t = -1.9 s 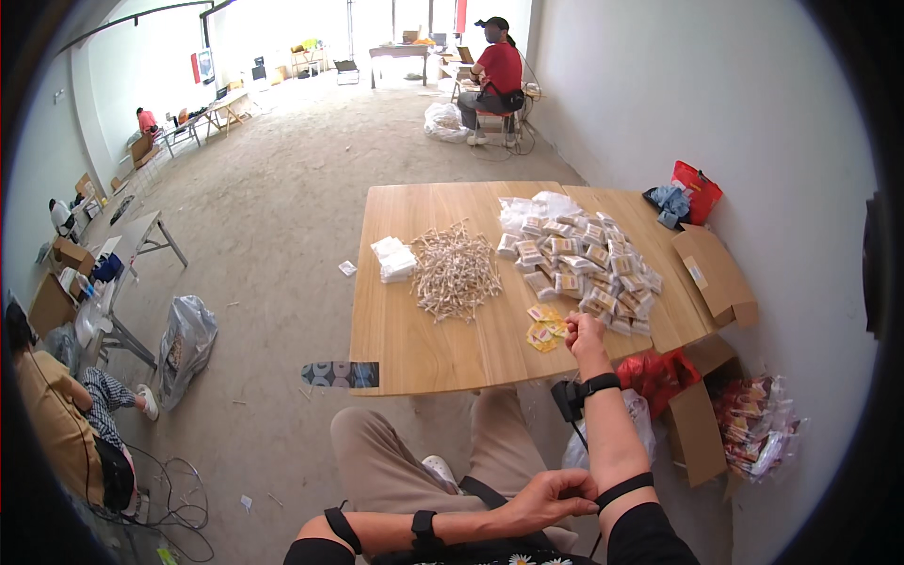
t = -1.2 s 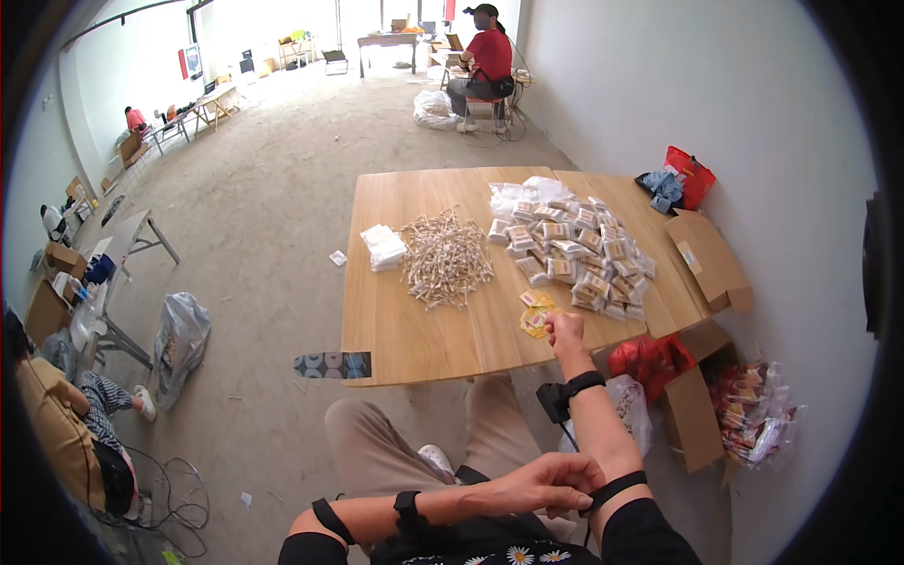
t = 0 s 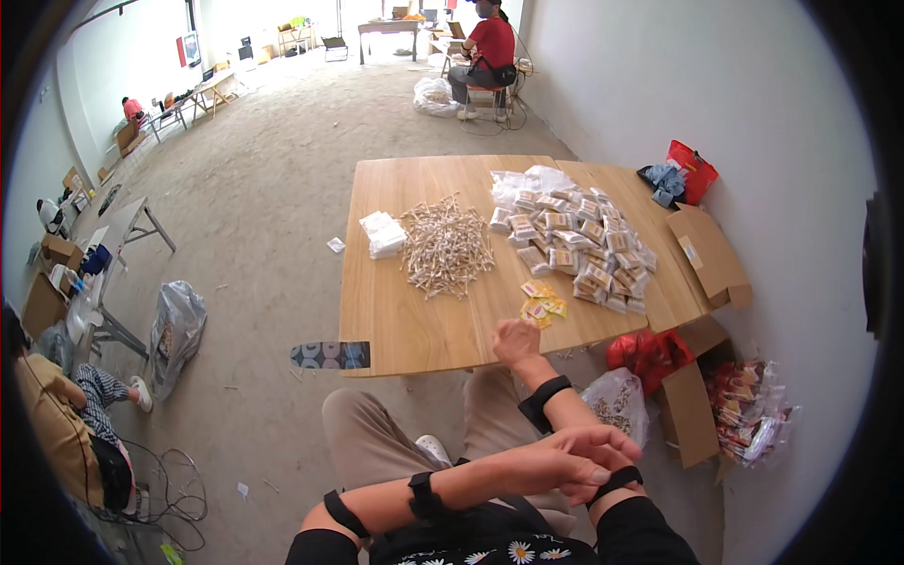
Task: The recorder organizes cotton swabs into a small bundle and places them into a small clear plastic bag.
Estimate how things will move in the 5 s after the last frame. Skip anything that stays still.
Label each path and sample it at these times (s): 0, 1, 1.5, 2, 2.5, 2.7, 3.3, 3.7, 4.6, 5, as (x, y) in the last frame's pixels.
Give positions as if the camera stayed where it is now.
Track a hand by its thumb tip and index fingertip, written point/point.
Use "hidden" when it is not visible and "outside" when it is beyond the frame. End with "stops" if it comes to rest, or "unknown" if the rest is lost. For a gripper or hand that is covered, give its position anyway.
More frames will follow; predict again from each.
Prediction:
left hand: (605, 479)/(636, 457) (569, 475)/(587, 477) (579, 477)/(588, 477) (576, 501)/(590, 491) (397, 282)/(408, 287) (366, 266)/(376, 273) (309, 230)/(319, 240) (307, 247)/(312, 257) (387, 313)/(384, 310) (371, 273)/(370, 278)
right hand: (497, 339)/(499, 340) (482, 243)/(489, 251) (527, 244)/(526, 248) (574, 282)/(570, 285) (493, 374)/(495, 380) (433, 439)/(437, 438) (350, 471)/(353, 463) (348, 482)/(351, 481) (295, 468)/(303, 465) (314, 518)/(308, 486)

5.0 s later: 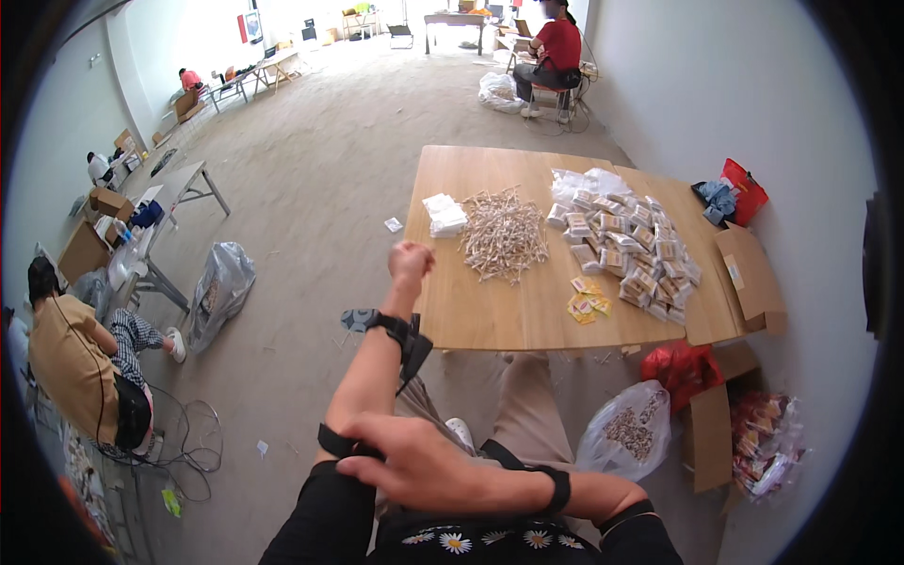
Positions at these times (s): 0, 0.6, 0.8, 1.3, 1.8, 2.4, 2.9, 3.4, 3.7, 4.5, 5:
left hand: (431, 249)/(429, 254) (371, 153)/(375, 162) (356, 147)/(365, 156) (326, 160)/(337, 168) (347, 171)/(348, 182) (396, 215)/(398, 217) (341, 151)/(341, 161) (331, 169)/(333, 177) (328, 168)/(331, 177) stops
right hand: (344, 466)/(345, 434) (389, 448)/(378, 417) (378, 445)/(369, 414) (384, 455)/(392, 432) (384, 476)/(386, 453) (332, 466)/(333, 439) (353, 415)/(336, 410) (368, 427)/(360, 424) (370, 429)/(363, 421) (357, 443)/(346, 429) (392, 458)/(395, 447)

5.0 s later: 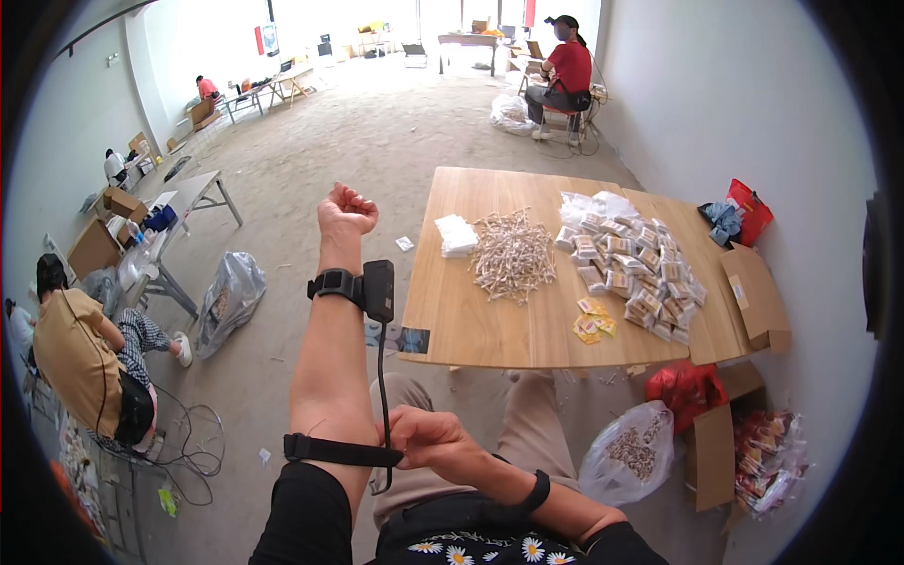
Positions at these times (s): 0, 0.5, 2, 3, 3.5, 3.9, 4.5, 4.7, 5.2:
left hand: (339, 182)/(342, 192) (347, 176)/(350, 187) (373, 179)/(376, 187) (439, 187)/(440, 194) (450, 184)/(450, 194) (389, 210)/(387, 216) (432, 310)/(425, 306) (455, 361)/(453, 341) (463, 378)/(469, 347)
right hand: (398, 465)/(402, 454) (389, 478)/(382, 475) (384, 464)/(349, 454) (356, 436)/(329, 443) (377, 472)/(364, 466) (391, 468)/(389, 457) (444, 417)/(450, 409) (509, 391)/(515, 372) (576, 338)/(598, 313)

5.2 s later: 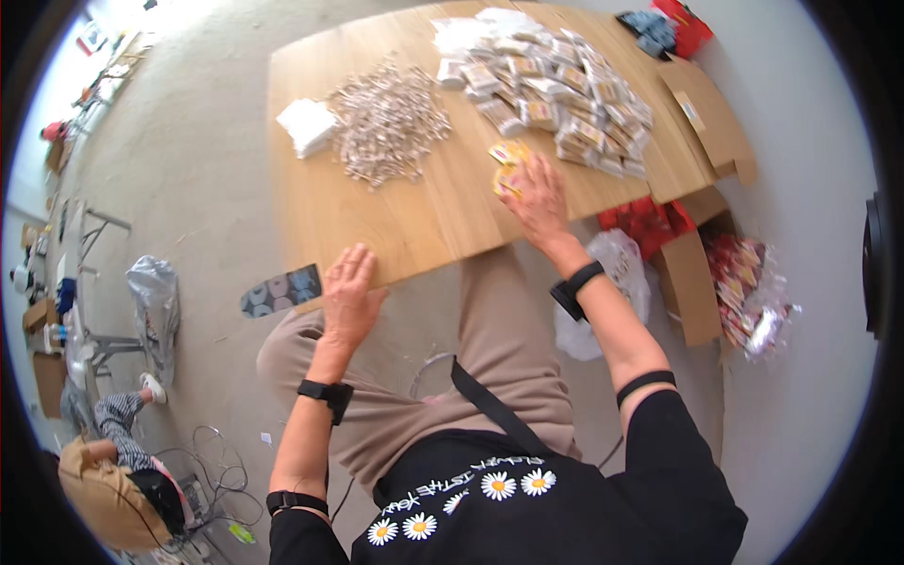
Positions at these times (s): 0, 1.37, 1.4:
left hand: (383, 294)/(373, 257) (418, 327)/(420, 317) (395, 314)/(397, 305)
right hand: (503, 196)/(522, 160) (460, 203)/(464, 207) (458, 214)/(462, 219)

